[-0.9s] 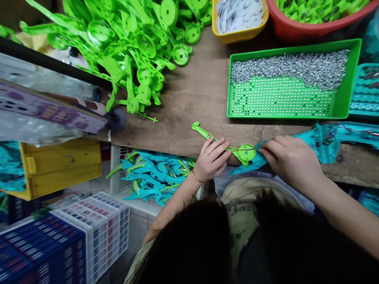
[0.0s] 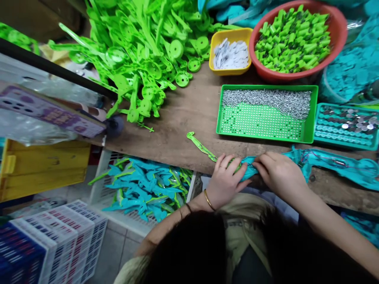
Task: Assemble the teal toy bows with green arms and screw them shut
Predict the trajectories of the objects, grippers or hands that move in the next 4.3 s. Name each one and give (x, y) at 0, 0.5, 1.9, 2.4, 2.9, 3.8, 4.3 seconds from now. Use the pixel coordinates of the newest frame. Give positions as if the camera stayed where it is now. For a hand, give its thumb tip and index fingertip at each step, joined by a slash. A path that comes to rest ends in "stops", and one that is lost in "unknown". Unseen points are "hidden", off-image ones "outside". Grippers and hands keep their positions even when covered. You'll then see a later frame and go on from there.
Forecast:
green bow arm half: (212, 157) (211, 157) (213, 153) (213, 153) (214, 152) (208, 147) (211, 152)
translucent plastic blade: hidden hidden hidden hidden (248, 172) (203, 152) (207, 157)
left hand: (251, 181)/(248, 166) (251, 180)/(247, 165) (195, 145)/(194, 140) (188, 145)/(190, 143) (187, 132)/(191, 128) (194, 135)/(192, 130) (194, 136)/(192, 130)

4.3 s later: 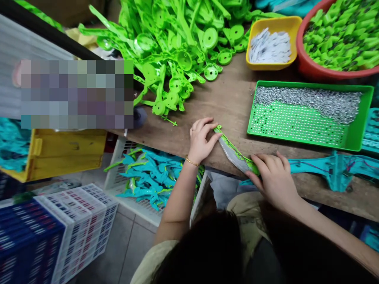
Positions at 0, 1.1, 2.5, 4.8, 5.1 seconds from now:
green bow arm half: (237, 151) (240, 152) (235, 144) (250, 180) (250, 180)
translucent plastic blade: (234, 156) (237, 157) (228, 143) (245, 180) (245, 180)
green bow arm cover: hidden hidden hidden (210, 100) (251, 137)
left hand: (221, 133)/(218, 126) (217, 127)/(215, 124) (258, 175)/(253, 164) (243, 144)/(255, 124) (244, 148)/(227, 110)
right hand: (247, 170)/(251, 157) (260, 166)/(260, 164) (258, 161)/(258, 161) (285, 157)/(284, 126) (269, 158)/(261, 148)

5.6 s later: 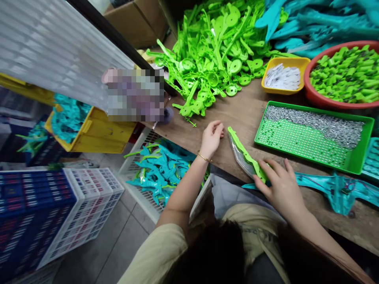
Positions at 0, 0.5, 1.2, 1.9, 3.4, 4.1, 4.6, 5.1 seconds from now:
teal toy bow body: (342, 192) (342, 192) (343, 187) (336, 184) (345, 183) (350, 190) (347, 178) (355, 188)
green bow arm half: (243, 157) (241, 154) (240, 157) (240, 158) (241, 164) (241, 165) (238, 166) (240, 159)
translucent plastic blade: (241, 160) (241, 160) (236, 164) (233, 161) hidden hidden hidden (237, 164)
green bow arm cover: (246, 155) (245, 156) (241, 154) (242, 155) (244, 161) (244, 161) (241, 163) (243, 157)
left hand: (223, 124)/(223, 123) (231, 134)/(230, 130) (245, 157)/(234, 148) (230, 143)/(225, 141) (238, 165)/(236, 157) (248, 175)/(246, 159) (256, 178)/(253, 173) (270, 192)/(259, 189)
right hand: (255, 174)/(258, 161) (252, 176)/(256, 164) (243, 172)/(254, 169) (237, 168)/(247, 169) (247, 177)/(248, 176) (249, 180)/(255, 179) (253, 179)/(252, 180) (253, 174)/(254, 174)

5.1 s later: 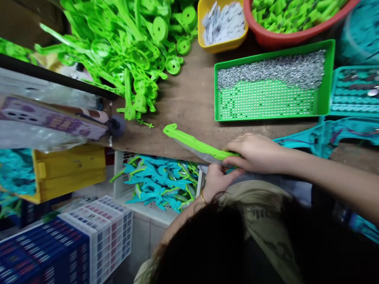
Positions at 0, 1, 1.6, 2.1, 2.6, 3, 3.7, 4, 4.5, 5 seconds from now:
teal toy bow body: (323, 138) hidden (305, 144) stops
green bow arm half: (203, 149) (206, 134) stops
translucent plastic blade: (203, 155) (198, 138) stops
green bow arm cover: (203, 146) (210, 134) stops
right hand: (223, 159)/(227, 156) outside unknown

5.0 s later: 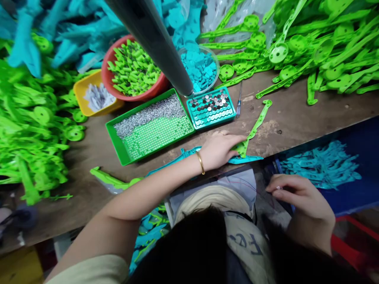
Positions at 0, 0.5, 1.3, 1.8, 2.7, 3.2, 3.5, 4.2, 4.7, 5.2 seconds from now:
green bow arm half: (253, 132) (258, 121) (258, 121) (258, 121) (259, 118) (261, 121) (255, 129) (256, 129) (256, 129) (251, 133)
thin red wire with LED: (252, 185) (256, 134) (265, 125) (264, 122) (261, 117) (257, 123) (255, 127) (267, 126) (256, 130) (250, 136)
left hand: (237, 152)/(246, 139) (266, 144)/(264, 136) (261, 124)/(261, 127) (258, 123)/(259, 125) (259, 128)/(259, 129) (254, 129)/(253, 133) (257, 129)/(253, 127) (261, 128)/(265, 124) (250, 133)/(258, 120) (247, 137)/(248, 137)
right hand: (269, 188)/(266, 188) (262, 135)/(261, 133) (271, 122)/(274, 119) (269, 118)/(271, 116) (263, 114)/(262, 115) (265, 124)/(258, 118) (263, 124)/(258, 116) (267, 131)/(261, 126) (259, 132)/(255, 132) (254, 138)/(250, 137)

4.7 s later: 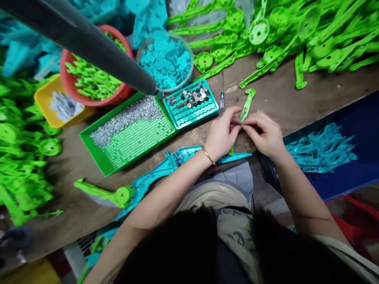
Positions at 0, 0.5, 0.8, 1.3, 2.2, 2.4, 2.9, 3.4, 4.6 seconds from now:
green bow arm half: (242, 120) (239, 127) stops
thin red wire with LED: (242, 124) (236, 131) stops
left hand: (236, 127)/(242, 113) (232, 132)/(235, 132) (231, 135)/(235, 132) stops
right hand: (244, 126)/(240, 126) (240, 133)/(237, 132) (239, 130)/(238, 131) (237, 139)/(233, 132) (239, 132)/(237, 131) (239, 131)/(236, 130) (245, 137)/(237, 129) (239, 132)/(236, 133) (239, 131)/(232, 130)

